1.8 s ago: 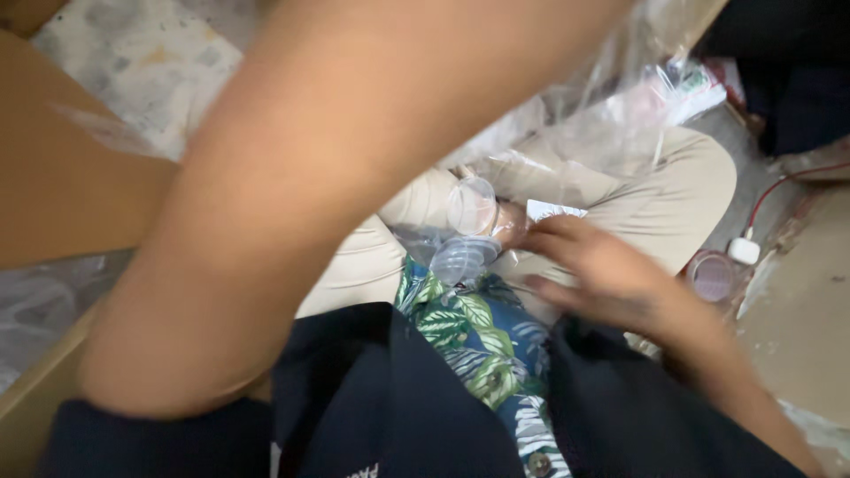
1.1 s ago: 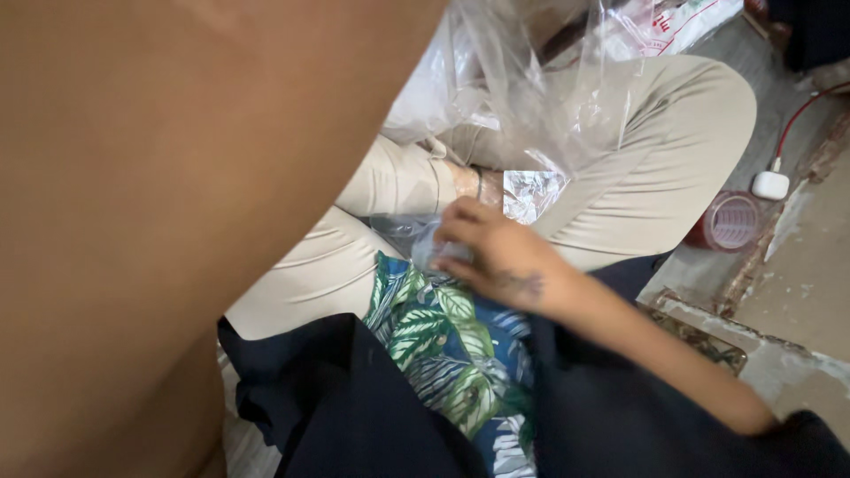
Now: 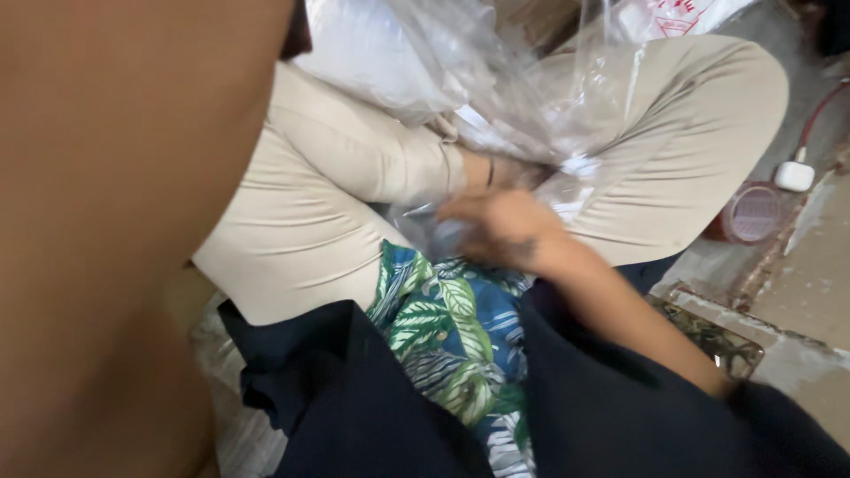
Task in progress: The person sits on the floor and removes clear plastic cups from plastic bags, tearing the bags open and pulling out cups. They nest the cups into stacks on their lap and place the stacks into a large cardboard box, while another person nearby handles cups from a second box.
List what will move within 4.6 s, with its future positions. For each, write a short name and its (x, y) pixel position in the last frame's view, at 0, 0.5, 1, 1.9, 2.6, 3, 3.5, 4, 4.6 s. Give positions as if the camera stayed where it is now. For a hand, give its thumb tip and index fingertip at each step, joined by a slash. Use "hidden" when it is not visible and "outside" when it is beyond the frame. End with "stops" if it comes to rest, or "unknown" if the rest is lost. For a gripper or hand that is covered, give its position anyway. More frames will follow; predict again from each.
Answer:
clear plastic bag of stacked cups: (418, 66) (399, 50) (371, 16) (374, 33) (359, 41) (368, 35) (341, 64) (356, 29) (446, 96)
short stack of clear plastic cups: (449, 234) (561, 184) (554, 218) outside (507, 229) (684, 134) (700, 151) (660, 125) (559, 216)
single clear plastic cup: hidden (514, 176) (518, 169) (469, 203) (583, 162) hidden hidden hidden hidden
left hand: (276, 117)/(271, 116) (385, 173)/(379, 124) (467, 235)/(362, 161) (417, 254)/(345, 187) (414, 232)/(423, 204) (353, 239)/(355, 214) (432, 259)/(432, 247) (279, 141)/(270, 114) (811, 325)/outside
right hand: (470, 246)/(446, 216) (543, 205)/(546, 154) (544, 238)/(545, 177) outside (503, 272)/(523, 164) (677, 155)/(690, 84) (714, 169)/(706, 91) (687, 165)/(675, 71) (566, 238)/(600, 101)

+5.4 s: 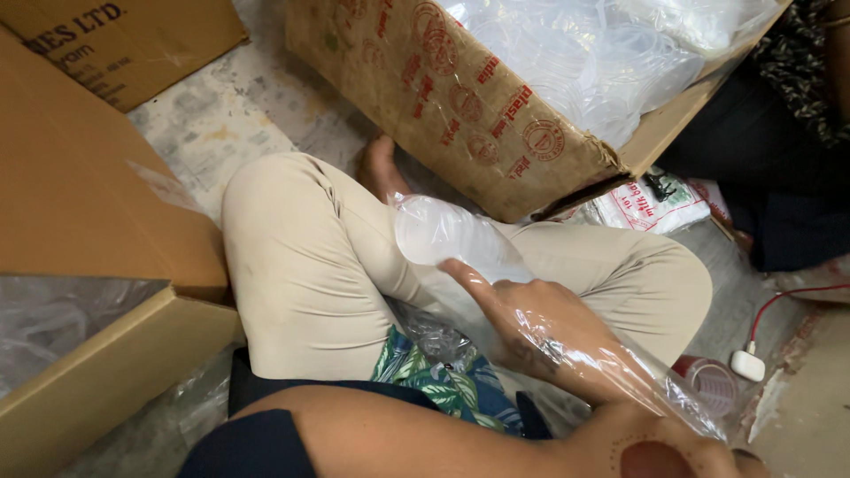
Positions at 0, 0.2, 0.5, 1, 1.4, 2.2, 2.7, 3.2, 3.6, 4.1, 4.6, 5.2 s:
clear plastic bag of stacked cups: (471, 266) (468, 270) (486, 286) (490, 311) (493, 319) (477, 319) (484, 330) (482, 330) (476, 326) (463, 322) (457, 306) (470, 311)
short stack of clear plastic cups: (485, 312) (484, 310) (526, 344) (552, 385) (532, 362) hidden hidden hidden hidden hidden hidden hidden
left hand: outside outside outside outside outside (569, 342)/(586, 328) (481, 293)/(472, 243) (476, 306)/(470, 248) (455, 369)/(476, 327) (455, 419)/(470, 368) (465, 382)/(478, 319) (562, 430)/(591, 421)
right hand: (511, 337)/(454, 259) (520, 353)/(480, 295) (546, 377)/(510, 322) (590, 423)/(552, 345) (552, 366)/(542, 318) (521, 375)/(566, 325) (569, 346)/(569, 312) (548, 369)/(548, 289) (513, 369)/(549, 285) (516, 350)/(518, 285) (513, 344)/(520, 278) (624, 316)/(701, 283)

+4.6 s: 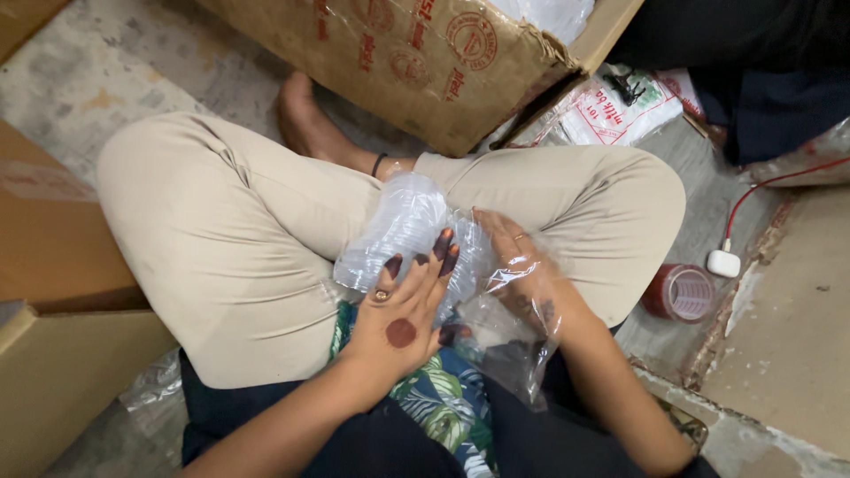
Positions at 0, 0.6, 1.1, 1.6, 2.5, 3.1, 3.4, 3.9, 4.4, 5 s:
clear plastic bag of stacked cups: (418, 255) (429, 260) (447, 266) outside outside (209, 70) (225, 93) (153, 83) (181, 64) (166, 77)
left hand: (439, 331)/(443, 265) (540, 364)/(568, 350) (359, 235)/(380, 228) unknown
right hand: (484, 284)/(482, 214) (595, 236)/(674, 186) outside unknown

